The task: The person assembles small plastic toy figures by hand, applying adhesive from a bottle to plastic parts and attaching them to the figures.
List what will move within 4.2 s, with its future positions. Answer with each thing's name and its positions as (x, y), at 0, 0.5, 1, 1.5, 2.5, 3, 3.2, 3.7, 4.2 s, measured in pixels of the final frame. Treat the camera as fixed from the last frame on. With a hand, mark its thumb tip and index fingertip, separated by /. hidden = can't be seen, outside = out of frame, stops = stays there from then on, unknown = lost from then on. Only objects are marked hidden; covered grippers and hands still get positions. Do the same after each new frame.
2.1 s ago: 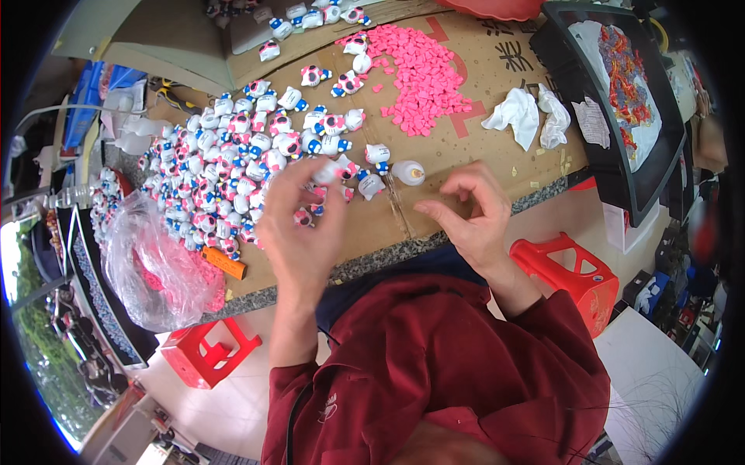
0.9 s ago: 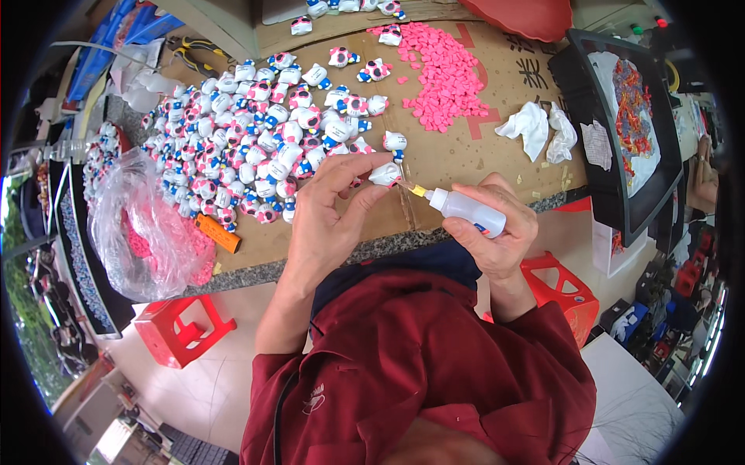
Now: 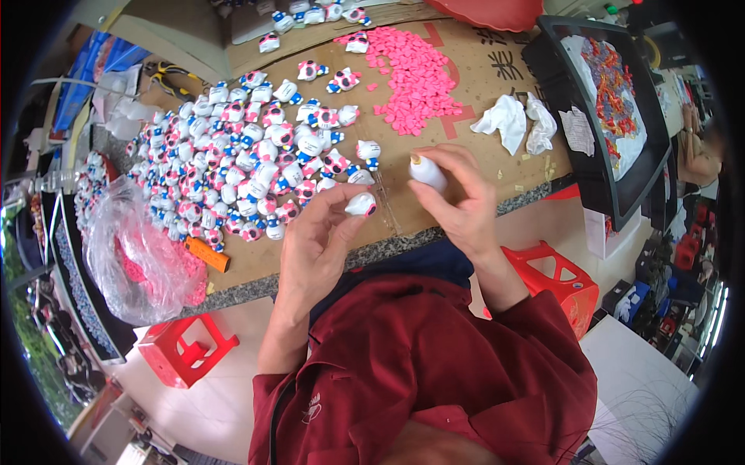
glue bottle with yellow nozzle: (427, 173) (406, 168) (406, 168) (406, 168) (406, 168) (406, 168) (406, 168) (406, 174) (448, 220)
white and blue cat figure: (361, 205) (379, 217) (390, 221) (391, 209) (397, 213) (343, 187) (288, 128) hidden hidden
white and blue cat figure: (355, 43) (355, 43) (355, 43) (355, 43) (355, 43) (355, 43) (355, 43) (350, 38) (348, 199)
small pink plastic bow: hidden hidden (441, 151) (414, 202) (403, 219) hidden hidden hidden hidden
left hand: (361, 217)/(361, 188) (376, 235)/(376, 201) (385, 235)/(383, 208) (394, 223)/(384, 197) (395, 228)/(394, 199) (342, 197)/(336, 172) (292, 129)/(282, 106) (361, 48)/(348, 29) (356, 215)/(341, 175)
right hand: (417, 186)/(423, 155) (438, 132)/(423, 112) (450, 156)/(451, 148) (423, 205)/(427, 197) (415, 220)/(413, 207) (408, 214)/(419, 193) (403, 192)/(422, 161) (400, 188)/(410, 158) (420, 232)/(437, 191)

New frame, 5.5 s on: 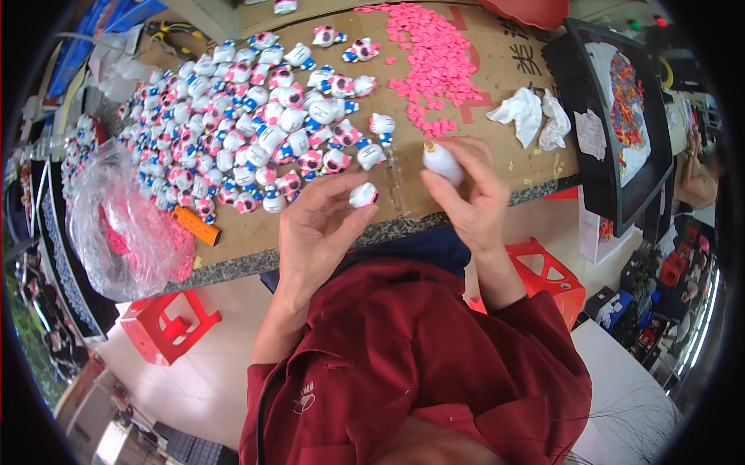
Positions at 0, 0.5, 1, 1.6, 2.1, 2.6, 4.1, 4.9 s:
glue bottle with yellow nozzle: (441, 163) (420, 153) (420, 153) (420, 153) (420, 153) (443, 163) (438, 212) (418, 162)
white and blue cat figure: (363, 195) (386, 201) (398, 199) (395, 198) (296, 130) hidden hidden hidden
white and blue cat figure: (285, 6) (285, 6) (285, 6) (285, 6) (285, 6) outside (352, 191) (365, 204)
small pink plastic bow: hidden (453, 140) (419, 189) (404, 203) hidden hidden hidden hidden
left hand: (370, 211)/(364, 178) (385, 217)/(378, 184) (401, 215)/(389, 186) (396, 213)/(394, 184) (300, 141)/(284, 115) (292, 5)/outside (362, 202)/(357, 171) (376, 218)/(360, 187)
right hand: (425, 176)/(436, 147) (466, 146)/(468, 135) (429, 196)/(427, 181) (416, 207)/(415, 193) (422, 185)/(441, 165) (423, 176)/(439, 144) (413, 227)/(425, 188) (418, 183)/(430, 150)

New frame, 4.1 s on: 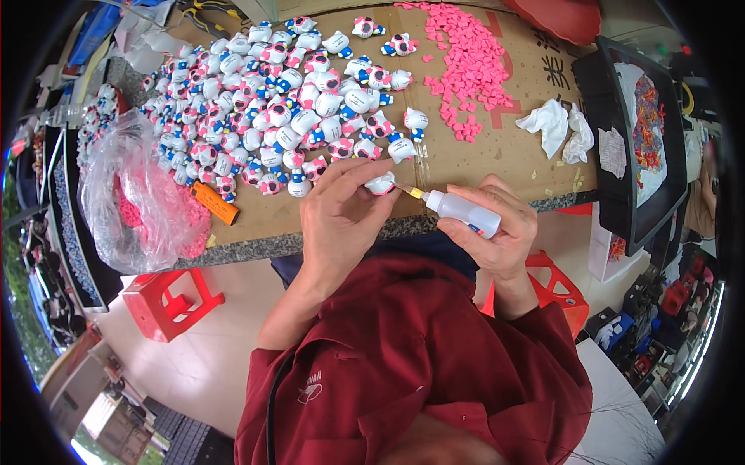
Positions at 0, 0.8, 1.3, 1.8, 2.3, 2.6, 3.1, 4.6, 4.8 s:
glue bottle with yellow nozzle: (463, 212) (447, 161) (447, 161) (447, 161) (447, 161) (447, 161) (447, 161) (478, 216) (462, 220)
white and blue cat figure: (380, 183) (394, 196) (410, 197) (422, 207) (423, 193) (416, 196) (244, 41) hidden hidden
small pink plastic bow: hidden hidden (472, 160) (431, 211) (426, 201) (421, 203) hidden hidden hidden
left hand: (387, 195)/(386, 163) (400, 213)/(387, 180) (408, 214)/(402, 180) (417, 222)/(417, 194) (419, 210)/(418, 180) (411, 212)/(411, 184) (279, 28)/(271, 19) (382, 203)/(371, 163) (384, 198)/(373, 168)
right hand: (436, 224)/(452, 187) (444, 181)/(459, 150) (477, 169)/(478, 161) (442, 211)/(445, 197) (437, 207)/(441, 192) (430, 206)/(436, 197) (432, 181)/(459, 149) (446, 229)/(466, 188) (433, 233)/(451, 193)

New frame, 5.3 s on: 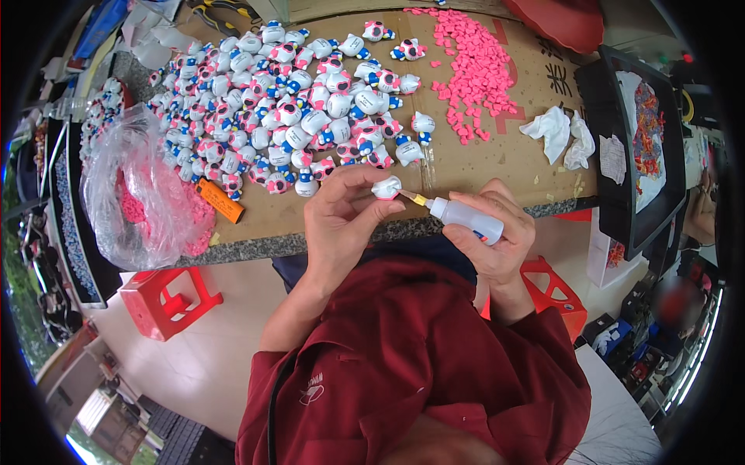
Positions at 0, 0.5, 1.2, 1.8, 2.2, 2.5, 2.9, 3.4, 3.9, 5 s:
glue bottle with yellow nozzle: (466, 219) (479, 175) (454, 163) (454, 163) (454, 163) (454, 163) (454, 163) (459, 169) (484, 199) (470, 218)
white and blue cat figure: (387, 188) (389, 192) (407, 198) (425, 207) (423, 201) (423, 201) (325, 110) hidden hidden hidden
white and blue cat figure: outside outside outside outside outside outside outside outside (375, 151) (383, 181)
small pink plastic bow: hidden hidden (478, 138) (438, 200) (430, 208) (430, 209) hidden hidden hidden hidden
left hand: (394, 201)/(382, 171) (395, 208)/(386, 178) (411, 214)/(401, 182) (431, 222)/(421, 195) (424, 219)/(423, 186) (418, 218)/(422, 182) (331, 121)/(316, 94) outside (380, 167)/(367, 113) (395, 196)/(377, 166)
right hand: (438, 229)/(454, 194) (456, 186)/(472, 157) (489, 151)/(491, 139) (447, 212)/(448, 199) (442, 213)/(445, 199) (439, 214)/(445, 201) (453, 193)/(472, 176) (444, 183)/(459, 157) (455, 211)/(473, 173) (441, 225)/(458, 194)

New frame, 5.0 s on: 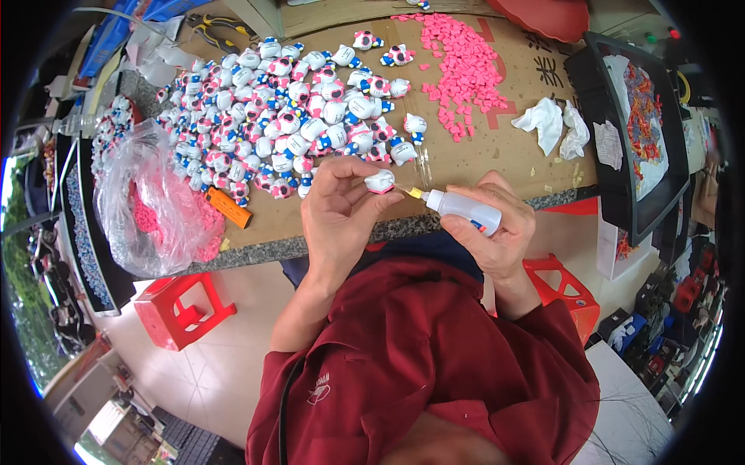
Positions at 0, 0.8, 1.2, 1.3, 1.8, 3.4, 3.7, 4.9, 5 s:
glue bottle with yellow nozzle: (463, 210) (445, 162) (445, 162) (445, 162) (445, 162) (478, 172) (481, 203) (474, 181) (471, 175)
white and blue cat figure: (380, 181) (391, 189) (402, 191) (408, 195) (428, 207) hidden hidden hidden hidden
white and blue cat figure: hidden hidden hidden hidden hidden (367, 29) (384, 176) (390, 185) (390, 187)
small pink plastic bow: hidden hidden (471, 133) (474, 162) (432, 212) hidden hidden hidden hidden
left hand: (392, 196)/(373, 168) (396, 210)/(386, 174) (402, 206)/(395, 175) (407, 209)/(401, 178) (422, 221)/(422, 195) (353, 34)/(361, 22) (384, 191)/(382, 152) (395, 203)/(394, 171) (394, 203)/(391, 171)
right hand: (438, 220)/(451, 189) (450, 178)/(460, 155) (479, 145)/(480, 136) (480, 166)/(479, 159) (441, 213)/(445, 199) (451, 184)/(465, 157) (453, 215)/(468, 181) (454, 192)/(468, 160) (451, 187)/(466, 155)

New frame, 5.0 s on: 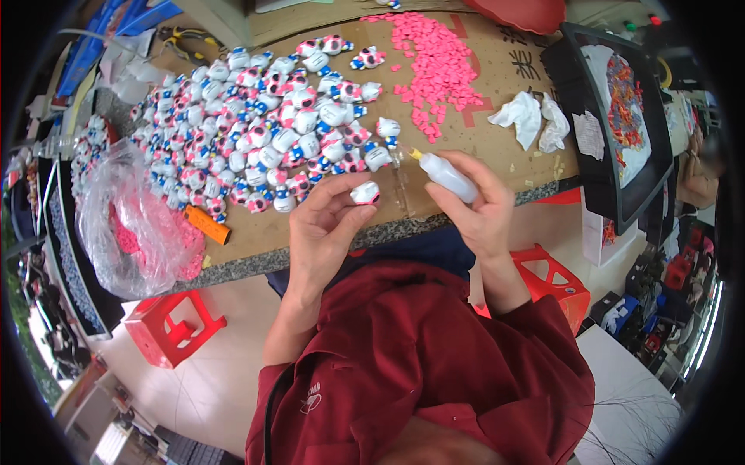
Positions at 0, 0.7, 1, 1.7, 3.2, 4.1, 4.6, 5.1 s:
glue bottle with yellow nozzle: (448, 177) (420, 157) (420, 157) (420, 157) (413, 160) (450, 206) (443, 220) (439, 221)
white and blue cat figure: (365, 194) (371, 200) (401, 204) (415, 216) hidden hidden hidden hidden
white and blue cat figure: hidden hidden hidden hidden outside (358, 194) (359, 196) (364, 195)
small pink plastic bow: hidden (431, 138) (442, 192) (424, 212) hidden hidden hidden hidden
left hand: (371, 209)/(366, 176) (377, 214)/(370, 179) (403, 221)/(399, 187) (412, 229)/(414, 202) outside (358, 206)/(354, 171) (368, 211)/(360, 179) (373, 211)/(364, 179)
right hand: (429, 189)/(442, 157) (442, 142)/(445, 132) (451, 192)/(443, 181) (434, 221)/(432, 209) (409, 174)/(417, 147) (426, 221)/(436, 181) (419, 235)/(429, 196) (417, 232)/(426, 196)

